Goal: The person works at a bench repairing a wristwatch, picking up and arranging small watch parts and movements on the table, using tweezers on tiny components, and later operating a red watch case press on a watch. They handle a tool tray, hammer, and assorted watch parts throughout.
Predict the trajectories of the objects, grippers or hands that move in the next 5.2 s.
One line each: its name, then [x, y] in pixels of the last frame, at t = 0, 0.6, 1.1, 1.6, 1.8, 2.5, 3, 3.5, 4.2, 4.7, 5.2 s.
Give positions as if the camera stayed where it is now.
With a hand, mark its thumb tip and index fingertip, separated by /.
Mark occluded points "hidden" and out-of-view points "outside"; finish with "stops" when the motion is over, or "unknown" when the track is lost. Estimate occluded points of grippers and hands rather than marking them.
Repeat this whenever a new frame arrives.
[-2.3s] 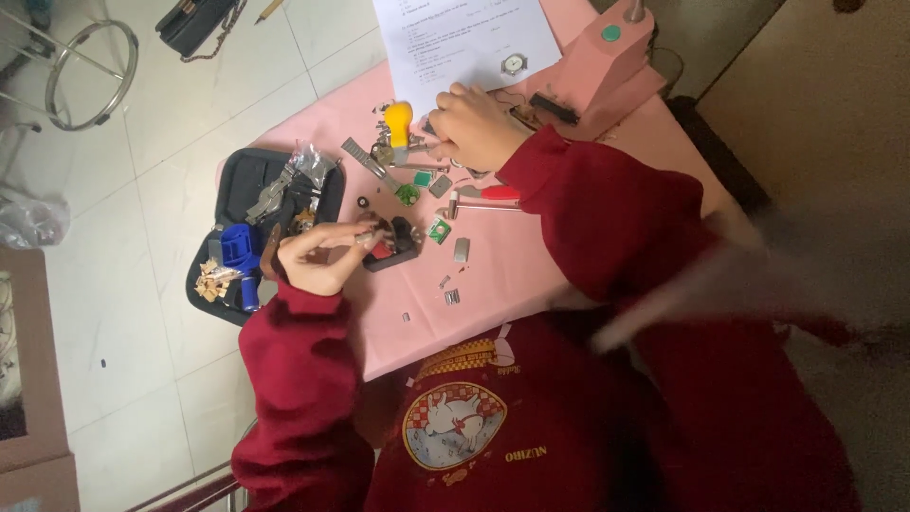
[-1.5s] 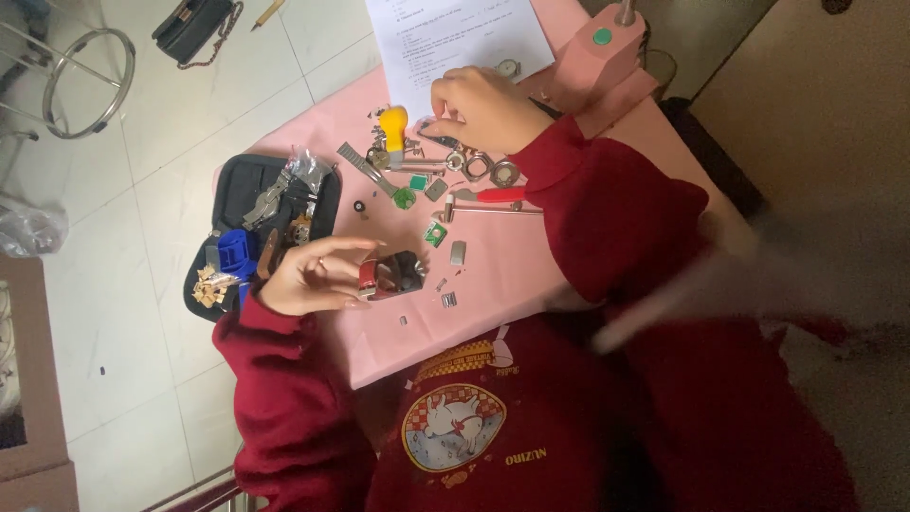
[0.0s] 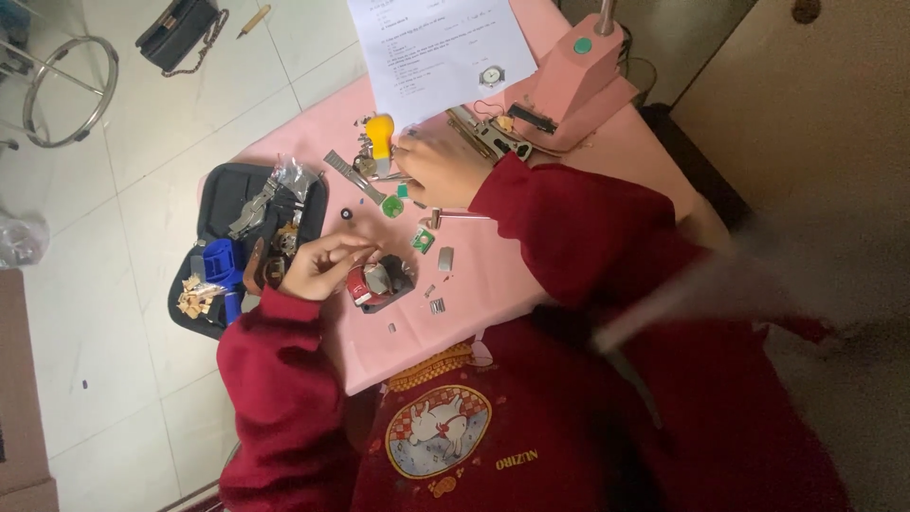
small metal screwdriver: hidden hidden hidden hidden hidden [365, 222] [379, 265] [377, 269] [371, 258] [366, 263] [366, 271]
left hand: [360, 252]/[373, 237] [322, 279]/[315, 255] [403, 308]/[364, 254] [401, 311]/[373, 270] [394, 313]/[372, 265] [399, 305]/[375, 268] [397, 308]/[368, 261] [400, 308]/[360, 253] [403, 312]/[376, 275] stops
right hand: [411, 178]/[412, 173] [412, 184]/[414, 174] [412, 183]/[417, 174] [423, 172]/[420, 165] [424, 167]/[419, 160] [376, 220]/[371, 222] [395, 280]/[388, 275] [395, 289]/[385, 286] [378, 251]/[359, 254] [373, 261]/[358, 261] [368, 274]/[365, 269]

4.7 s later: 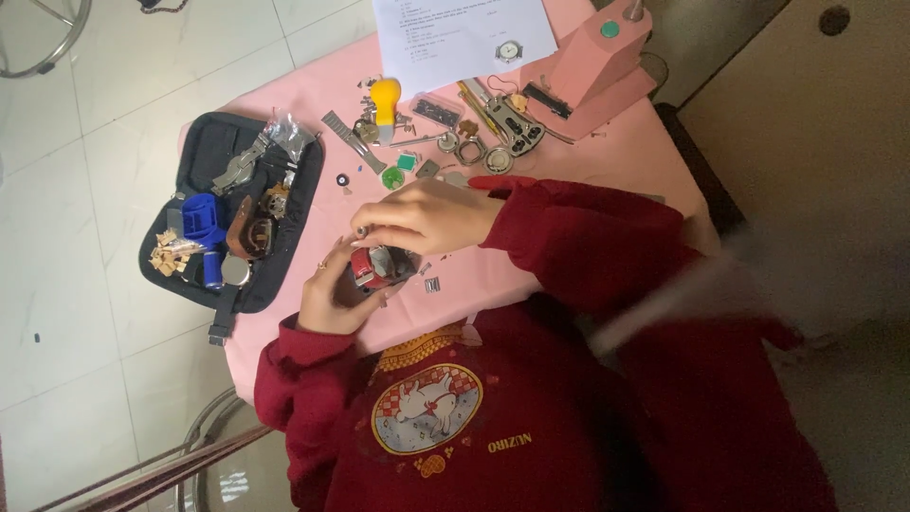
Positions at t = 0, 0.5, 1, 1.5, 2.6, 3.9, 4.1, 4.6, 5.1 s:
left hand: [392, 292]/[368, 253] [397, 294]/[373, 252] [397, 294]/[375, 250] [397, 296]/[374, 250] [400, 287]/[376, 243] [409, 286]/[383, 238] [405, 294]/[379, 243] [406, 292]/[382, 243] [408, 298]/[380, 252]
right hand: [374, 234]/[358, 233] [369, 247]/[367, 242] [369, 248]/[380, 239] [371, 238]/[353, 228] [372, 235]/[342, 233] [376, 231]/[343, 224] [377, 231]/[347, 207] [390, 235]/[365, 215] [385, 244]/[357, 235]

